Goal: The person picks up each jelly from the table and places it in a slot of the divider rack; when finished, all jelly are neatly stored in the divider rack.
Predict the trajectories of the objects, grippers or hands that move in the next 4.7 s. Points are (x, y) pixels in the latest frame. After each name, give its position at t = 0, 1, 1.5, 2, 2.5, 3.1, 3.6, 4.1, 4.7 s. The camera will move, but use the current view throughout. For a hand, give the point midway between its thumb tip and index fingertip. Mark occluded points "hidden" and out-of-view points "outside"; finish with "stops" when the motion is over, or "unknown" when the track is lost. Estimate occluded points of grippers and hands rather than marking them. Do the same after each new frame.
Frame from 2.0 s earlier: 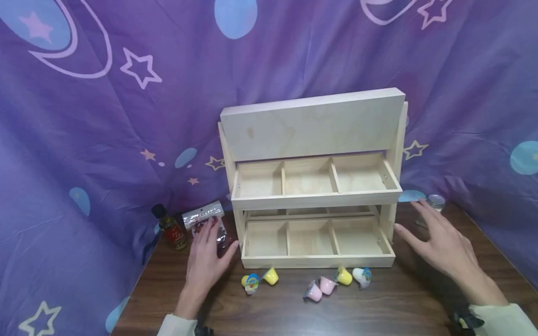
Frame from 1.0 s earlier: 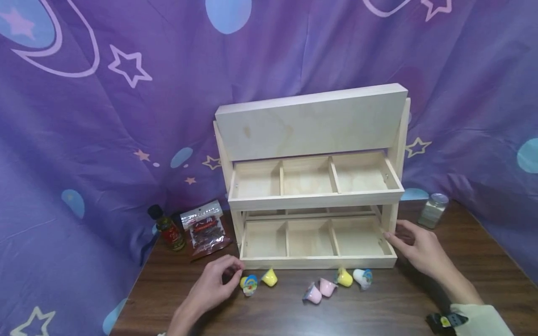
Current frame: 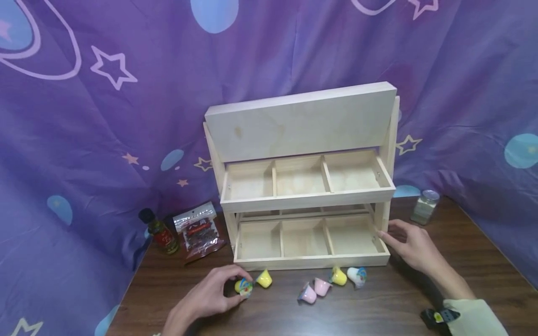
yellow jelly cup: (243, 287) (248, 238) (259, 231) (264, 238) stops
left hand: (256, 287) (260, 236) (272, 230) (277, 238) (278, 239) (276, 243) (272, 268) (272, 277) (275, 281)

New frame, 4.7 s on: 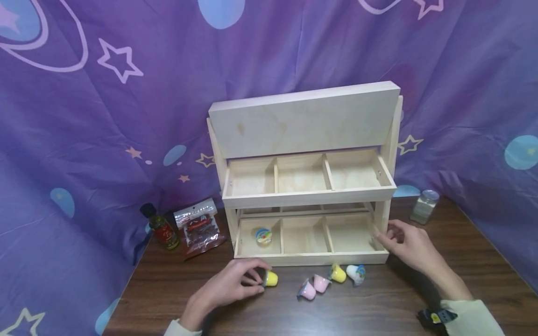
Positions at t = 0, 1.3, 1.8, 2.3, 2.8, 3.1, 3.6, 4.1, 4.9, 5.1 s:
yellow jelly cup: (270, 278) (270, 266) (254, 243) stops
left hand: (275, 278) (278, 263) (264, 241) (264, 238) (264, 239) (264, 240) (264, 241) (265, 243) (301, 262) (311, 272)

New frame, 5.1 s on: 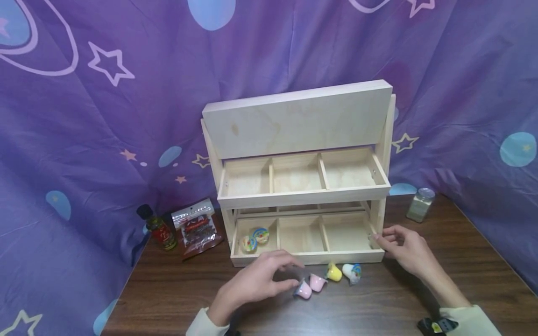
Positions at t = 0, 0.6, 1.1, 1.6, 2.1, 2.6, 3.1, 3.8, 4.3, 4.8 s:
pink jelly cup: (303, 290) (304, 290) (301, 291) (301, 291) (299, 292) (297, 275) (294, 256) (291, 230) (293, 233) (294, 241)
left hand: (306, 271) (312, 284) (308, 284) (306, 283) (307, 285) (306, 273) (301, 253) (300, 227) (305, 231) (304, 241)

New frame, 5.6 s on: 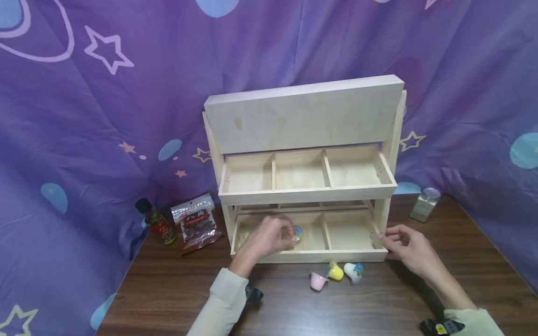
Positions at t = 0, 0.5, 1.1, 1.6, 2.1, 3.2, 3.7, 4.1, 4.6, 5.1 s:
pink jelly cup: (318, 281) (318, 281) (319, 283) (318, 284) (318, 283) (317, 283) (315, 281) (312, 253) (310, 236) (312, 232)
left hand: (302, 239) (304, 241) (327, 271) (327, 280) (328, 279) (328, 290) (325, 284) (322, 259) (321, 240) (323, 228)

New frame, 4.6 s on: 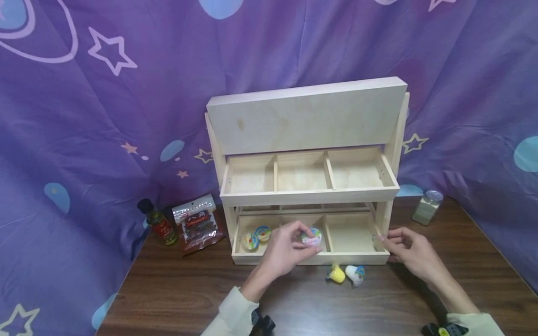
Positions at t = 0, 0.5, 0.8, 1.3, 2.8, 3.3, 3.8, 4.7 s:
yellow jelly cup: (336, 274) (336, 274) (336, 274) (336, 274) (338, 275) (342, 283) (332, 285) (324, 285)
left hand: (322, 242) (324, 230) (329, 236) (328, 239) (345, 270) (348, 277) (345, 284) (335, 282)

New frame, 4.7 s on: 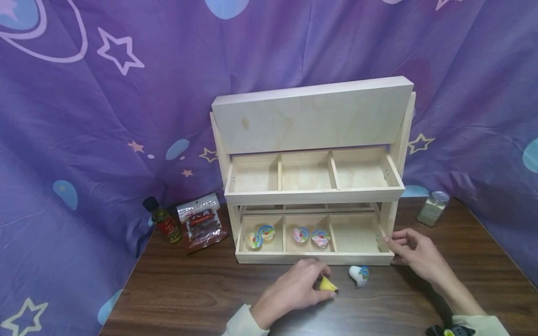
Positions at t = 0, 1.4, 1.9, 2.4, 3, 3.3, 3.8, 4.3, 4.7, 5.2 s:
yellow jelly cup: (327, 285) (334, 261) (338, 237) (342, 232) (346, 236) (344, 236) (347, 239) stops
left hand: (338, 283) (344, 259) (348, 236) (352, 229) (357, 233) (353, 232) (352, 229) (352, 228) (359, 236) (375, 283)

